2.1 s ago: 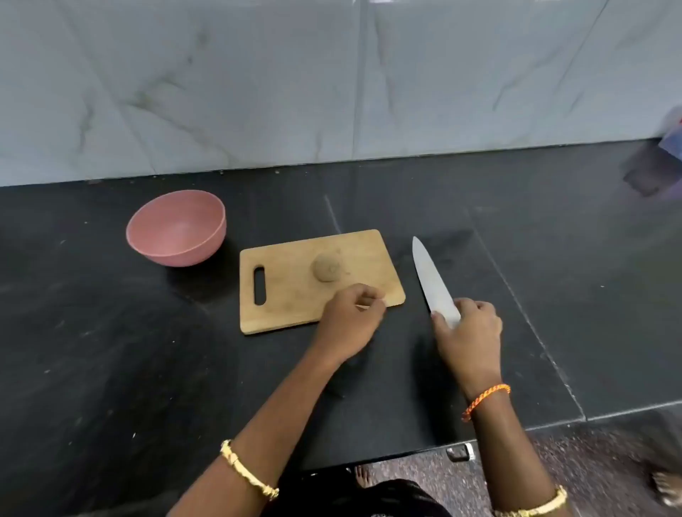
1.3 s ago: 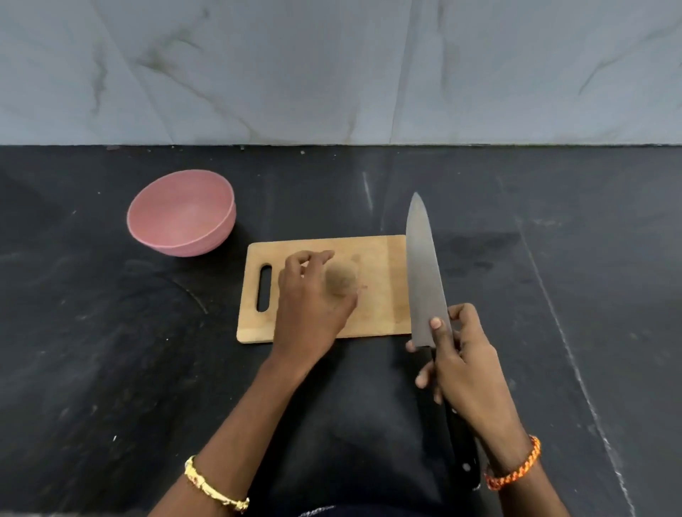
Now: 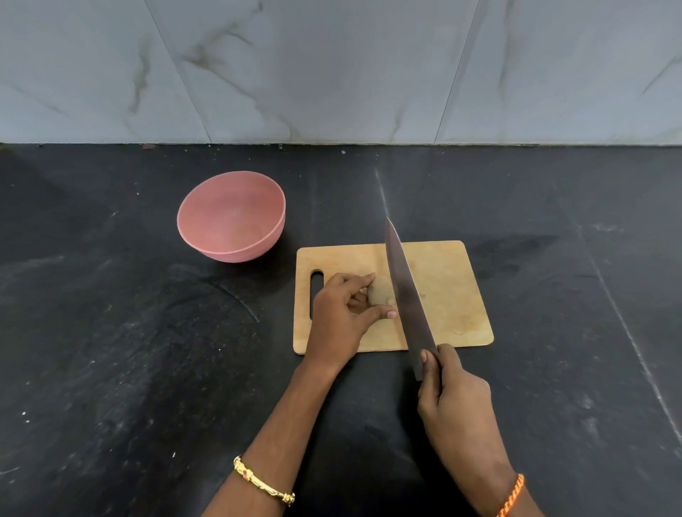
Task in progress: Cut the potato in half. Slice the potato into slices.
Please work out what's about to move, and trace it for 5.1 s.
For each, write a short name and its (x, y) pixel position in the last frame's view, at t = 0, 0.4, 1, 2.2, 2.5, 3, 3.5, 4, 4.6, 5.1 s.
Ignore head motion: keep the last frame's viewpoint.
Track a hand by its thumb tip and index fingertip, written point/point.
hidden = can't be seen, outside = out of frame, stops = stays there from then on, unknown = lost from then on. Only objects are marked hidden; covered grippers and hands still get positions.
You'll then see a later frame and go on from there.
large chef's knife with black handle: (417, 336) (418, 336) (408, 324) (461, 305) (460, 280) (483, 288) (476, 313) (467, 326) (469, 332) (472, 324)
small potato: (382, 293) (384, 293) (381, 291) (395, 287) (395, 287) (416, 267) (417, 295) (424, 299) (418, 293) (416, 293)
potato half: hidden hidden hidden (368, 292) (361, 294) (348, 298) stops
left hand: (398, 309)/(374, 268) (396, 308)/(376, 266) (389, 306)/(375, 268) (382, 297)/(372, 265) (398, 303)/(367, 249) (442, 283)/(419, 256) (424, 297)/(412, 262) (433, 304)/(413, 292) (429, 292)/(416, 271) (410, 292)/(428, 255)
right hand: (419, 351)/(418, 365) (418, 354)/(418, 368) (406, 357)/(408, 358) (438, 319)/(451, 321) (437, 285)/(445, 280) (467, 286)/(469, 281) (483, 312)/(475, 338) (474, 327)/(472, 356) (475, 330)/(468, 356) (478, 326)/(473, 353)

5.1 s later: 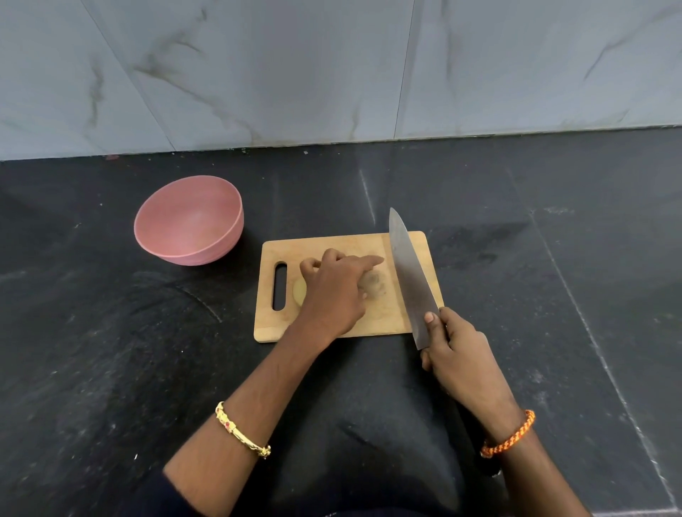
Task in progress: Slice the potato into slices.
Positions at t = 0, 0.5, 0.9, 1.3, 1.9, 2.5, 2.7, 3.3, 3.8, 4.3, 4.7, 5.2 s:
large chef's knife with black handle: (422, 309) (405, 317) (411, 314) (414, 317) (401, 304) (413, 314) (421, 312) (398, 304) (412, 309) (409, 310) (390, 296) (406, 305)
left hand: (366, 283)/(381, 246) (376, 281)/(365, 259) (373, 280)/(362, 262) stops
right hand: (428, 311)/(425, 337) (407, 327)/(411, 343) (411, 325)/(418, 344) (413, 327)/(419, 347) (408, 327)/(409, 327) (413, 322)/(419, 337) (419, 320)/(425, 336) (401, 320)/(406, 324) (412, 317)/(418, 332) (406, 321)/(411, 331) (389, 306)/(395, 315) (407, 314)/(415, 331)

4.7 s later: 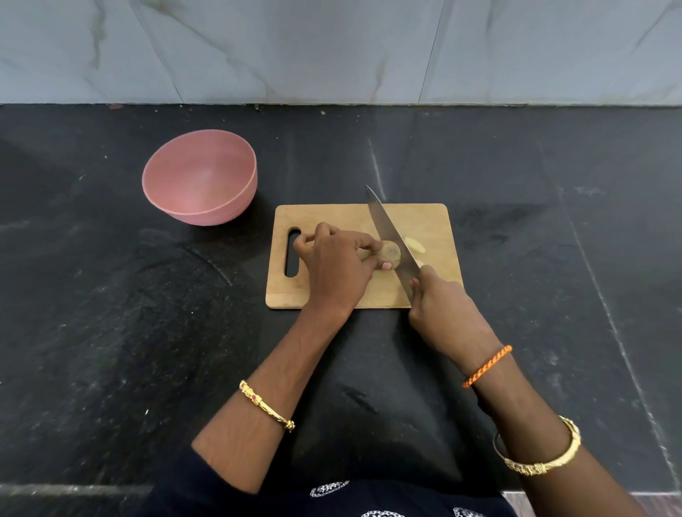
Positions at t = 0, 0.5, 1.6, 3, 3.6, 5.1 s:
large chef's knife with black handle: (408, 269) (426, 278) (422, 277) (414, 283) (413, 276) (418, 283)
small potato: (389, 254) (389, 254) (386, 253) (382, 255) (384, 254) (362, 259)
right hand: (407, 278)/(412, 289) (427, 287)/(433, 305) (425, 287)/(431, 302) (415, 291)/(418, 302) (413, 296)/(417, 295) (420, 294)/(423, 306)

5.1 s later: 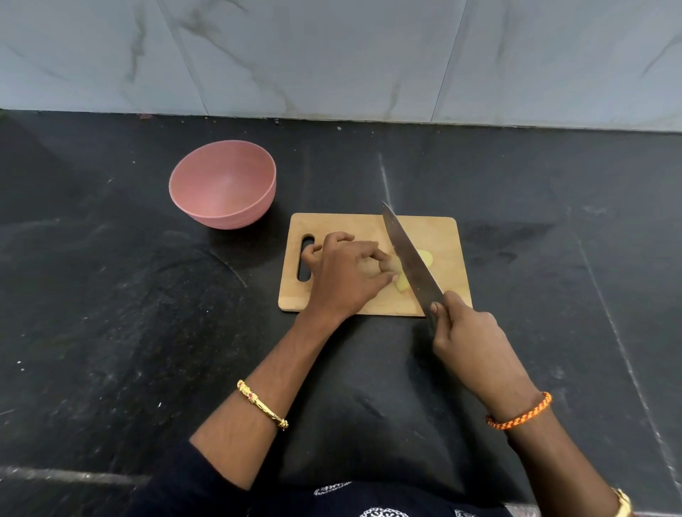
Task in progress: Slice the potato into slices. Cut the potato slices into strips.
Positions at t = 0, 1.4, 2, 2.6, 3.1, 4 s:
large chef's knife with black handle: (427, 292) (406, 303) (396, 297) (447, 289) (441, 304) (451, 295)
small potato: (373, 267) (367, 271) (366, 270) (358, 273) (379, 287) (388, 291)
left hand: (398, 269)/(388, 256) (386, 277)/(359, 237) (374, 268)/(353, 241) (378, 282)/(371, 246) (387, 282)/(394, 278) (401, 299)/(415, 279)
right hand: (429, 302)/(431, 314) (408, 317)/(414, 328) (401, 317)/(404, 323) (451, 301)/(462, 329) (445, 314)/(450, 341) (453, 304)/(455, 330)

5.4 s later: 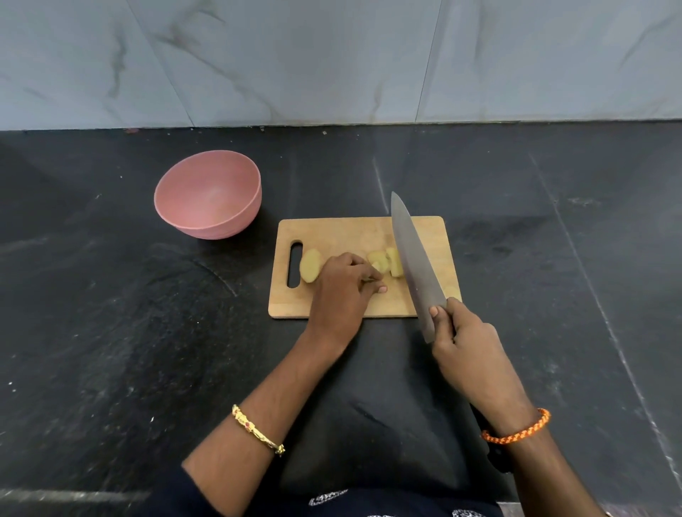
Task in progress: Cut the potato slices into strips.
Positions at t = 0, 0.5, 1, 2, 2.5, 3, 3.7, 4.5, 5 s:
large chef's knife with black handle: (428, 296) (428, 296) (418, 308) (402, 306) (413, 314) (390, 307) (396, 315) (423, 327) (445, 305)
small potato: (372, 279) (376, 271) (374, 270) (369, 275) (366, 273) (360, 272) hidden hidden hidden
left hand: (386, 284)/(382, 274) (393, 267)/(384, 258) (366, 276)/(369, 258) (369, 274)/(368, 262) (358, 271)/(363, 259) (358, 273)/(353, 258) (351, 269)/(343, 248) (353, 269)/(351, 242) (377, 254)/(384, 249)
right hand: (433, 305)/(436, 330) (432, 304)/(433, 328) (424, 322)/(426, 345) (408, 324)/(413, 334) (419, 336)/(424, 349) (397, 326)/(401, 333) (401, 334)/(407, 347) (430, 349)/(440, 369) (450, 315)/(451, 338)

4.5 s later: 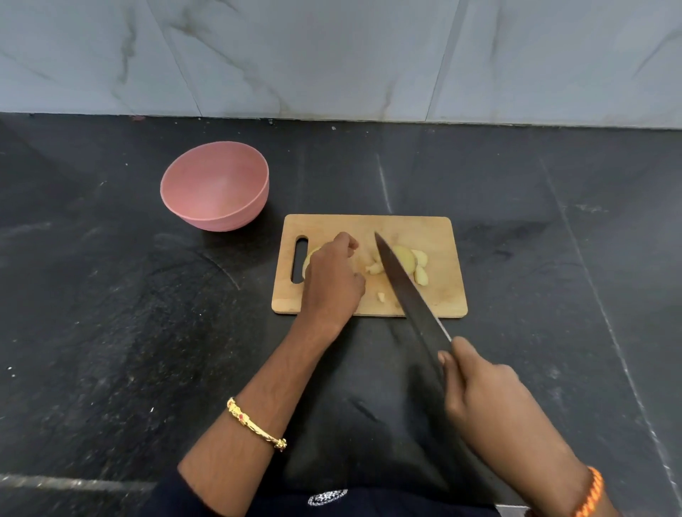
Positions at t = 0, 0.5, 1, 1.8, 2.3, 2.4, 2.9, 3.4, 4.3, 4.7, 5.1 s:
large chef's knife with black handle: (428, 328) (451, 307) (467, 305) (451, 301) (442, 296) (438, 298) (426, 273) (419, 280) (407, 299) (404, 281) (399, 284)
stack of potato slices: (404, 260) (404, 260) (409, 265) (402, 270) (373, 246) (373, 243) (375, 244) (372, 248) (365, 249) stops
left hand: (359, 267)/(358, 240) (383, 253)/(391, 248) (408, 256)/(418, 244) (410, 274)/(415, 260) (379, 259)/(381, 237) (379, 256)/(379, 233) (393, 245)/(380, 221) (378, 253)/(375, 235) (369, 255)/(367, 231) (370, 259)/(363, 235) (373, 257)/(361, 234)
right hand: (435, 350)/(444, 371) (456, 317)/(456, 341) (469, 314)/(474, 342) (453, 313)/(451, 334) (444, 307)/(442, 326) (439, 308)/(437, 327) (429, 279)/(428, 296) (421, 286)/(421, 306) (418, 330)/(415, 327) (407, 296)/(408, 304) (403, 303)/(402, 303)

